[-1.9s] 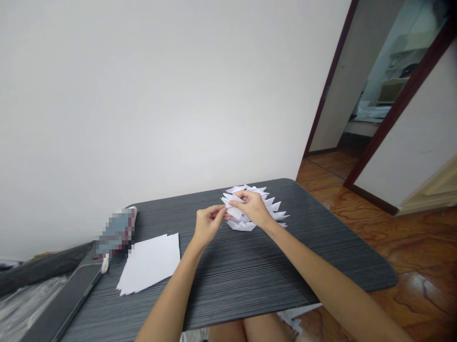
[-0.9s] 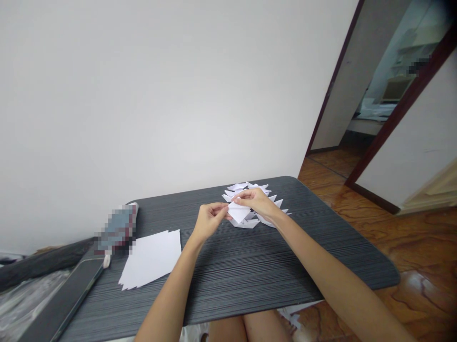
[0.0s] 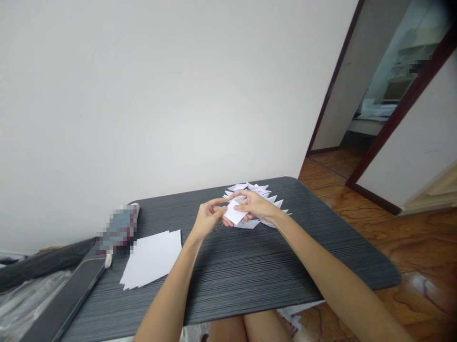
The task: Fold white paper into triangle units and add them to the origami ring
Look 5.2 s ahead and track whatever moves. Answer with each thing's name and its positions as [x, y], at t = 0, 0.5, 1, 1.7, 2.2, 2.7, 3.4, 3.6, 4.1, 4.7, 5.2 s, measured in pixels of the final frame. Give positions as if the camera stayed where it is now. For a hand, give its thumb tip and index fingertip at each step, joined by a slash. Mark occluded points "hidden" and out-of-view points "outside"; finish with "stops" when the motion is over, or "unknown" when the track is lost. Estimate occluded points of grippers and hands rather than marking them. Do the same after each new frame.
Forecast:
small folded white paper: [236, 212] [236, 207] [235, 207] [238, 211] [239, 212] [241, 213] [240, 208] [240, 205] [239, 208] [232, 201] [227, 203]
left hand: [231, 208]/[232, 202] [228, 209]/[235, 207] [229, 205]/[236, 210] [231, 208]/[235, 216] [234, 212]/[237, 215] [238, 212]/[238, 215] [233, 210]/[236, 210] [228, 205]/[233, 203] [234, 209]/[237, 212] [225, 204]/[228, 195] [224, 203]/[224, 198]
right hand: [233, 209]/[229, 201] [237, 207]/[234, 206] [237, 205]/[228, 203] [244, 209]/[239, 212] [247, 209]/[237, 214] [246, 210]/[236, 215] [240, 205]/[238, 205] [241, 202]/[239, 201] [238, 202]/[235, 204] [237, 200]/[234, 199] [229, 206]/[228, 204]

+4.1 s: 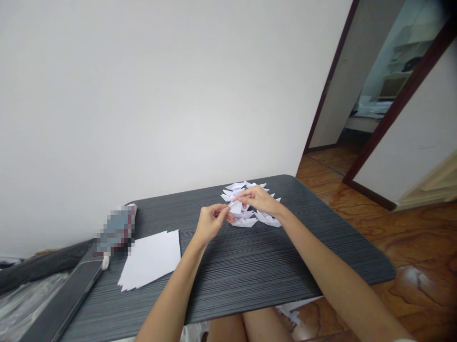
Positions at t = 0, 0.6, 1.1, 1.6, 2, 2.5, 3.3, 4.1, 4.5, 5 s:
small folded white paper: [236, 207] [229, 201] [224, 202] [229, 204] [231, 199] [231, 199] [229, 204] [230, 200] [228, 197] [236, 201]
left hand: [232, 208]/[235, 211] [223, 204]/[225, 194] [222, 202]/[221, 197] [231, 209]/[231, 200] [232, 208]/[229, 201] [231, 205]/[230, 201] [224, 203]/[227, 196] [223, 204]/[225, 198] [220, 202]/[224, 198] [228, 211]/[235, 206]
right hand: [236, 201]/[233, 203] [235, 199]/[232, 198] [226, 205]/[225, 203] [231, 205]/[232, 203] [232, 207]/[225, 194] [232, 203]/[225, 195] [233, 197]/[224, 196] [233, 201]/[226, 200] [235, 196]/[227, 184] [236, 200]/[228, 189]

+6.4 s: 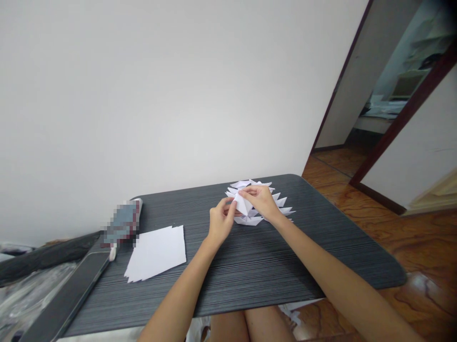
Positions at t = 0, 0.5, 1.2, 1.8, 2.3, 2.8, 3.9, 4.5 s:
small folded white paper: [242, 203] [243, 212] [229, 208] [230, 198] [232, 199] [234, 199] [235, 195] [240, 198]
left hand: [237, 204]/[238, 201] [241, 207]/[238, 217] [224, 197]/[225, 206] [232, 205]/[231, 194] [228, 200]/[229, 197] [235, 206]/[237, 199] [231, 202]/[232, 197] [235, 208]/[238, 201]
right hand: [238, 193]/[238, 195] [236, 200]/[236, 205] [233, 215]/[231, 209] [237, 196]/[228, 196] [235, 207]/[226, 194] [235, 200]/[232, 199] [241, 198]/[237, 194] [242, 194]/[244, 203]

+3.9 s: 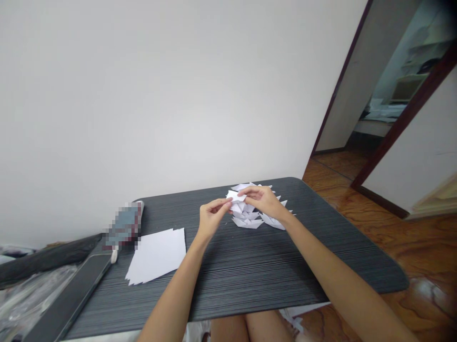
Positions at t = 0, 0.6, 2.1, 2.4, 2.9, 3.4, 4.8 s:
small folded white paper: [236, 198] [240, 201] [244, 208] [238, 203] [238, 201] [240, 203] [240, 208]
left hand: [231, 205]/[233, 200] [236, 211]/[239, 204] [242, 211]/[245, 209] [233, 203]/[235, 203] [239, 207]/[237, 200] [236, 206]/[238, 203] [236, 207]/[238, 206]
right hand: [242, 201]/[238, 197] [243, 197]/[244, 205] [239, 195]/[238, 203] [240, 208]/[232, 197] [238, 201]/[238, 201] [238, 201]/[238, 202] [237, 209]/[239, 207]

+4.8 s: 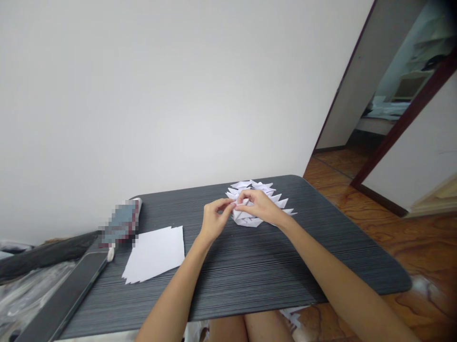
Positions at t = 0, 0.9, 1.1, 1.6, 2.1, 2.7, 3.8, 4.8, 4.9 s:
small folded white paper: [240, 206] [242, 204] [244, 203] [246, 204] [244, 203] [237, 200] [238, 197] [233, 208] [232, 207]
left hand: [235, 205]/[237, 205] [233, 203]/[234, 200] [237, 204]/[237, 201] [241, 206]/[240, 203] [243, 207]/[241, 205] [234, 203]/[233, 200] [235, 202]/[234, 201] [232, 201]/[234, 213] [225, 197]/[231, 212]
right hand: [236, 208]/[239, 206] [240, 197]/[238, 200] [241, 195]/[240, 199] [243, 192]/[239, 193] [242, 191]/[239, 193] [240, 196]/[239, 196] [235, 200]/[240, 205] [232, 216]/[234, 219] [234, 215]/[236, 217]

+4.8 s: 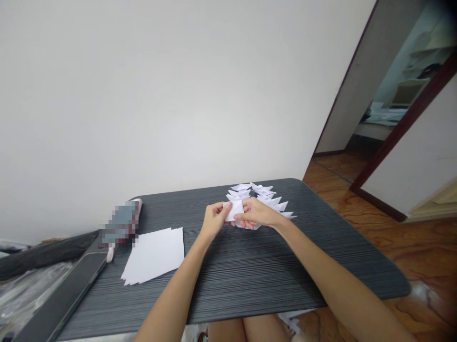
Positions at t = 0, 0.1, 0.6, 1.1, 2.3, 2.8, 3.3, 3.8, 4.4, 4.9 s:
small folded white paper: [235, 210] [234, 209] [229, 209] [227, 255] [224, 250] stops
left hand: [233, 203]/[235, 215] [227, 199]/[232, 214] [228, 211]/[230, 214] [229, 268]/[231, 264] [219, 254]/[222, 259] [218, 253]/[222, 258] [217, 253]/[220, 254] [214, 253]/[217, 252] [219, 262]/[229, 252] [221, 282]/[227, 251]
right hand: [234, 219]/[236, 222] [235, 218]/[237, 220] [230, 212]/[233, 217] [235, 260]/[235, 262] [231, 257]/[233, 258] [233, 257]/[229, 256] [229, 253]/[231, 253] [231, 254]/[232, 250] [231, 254]/[226, 246] [244, 262]/[228, 258]

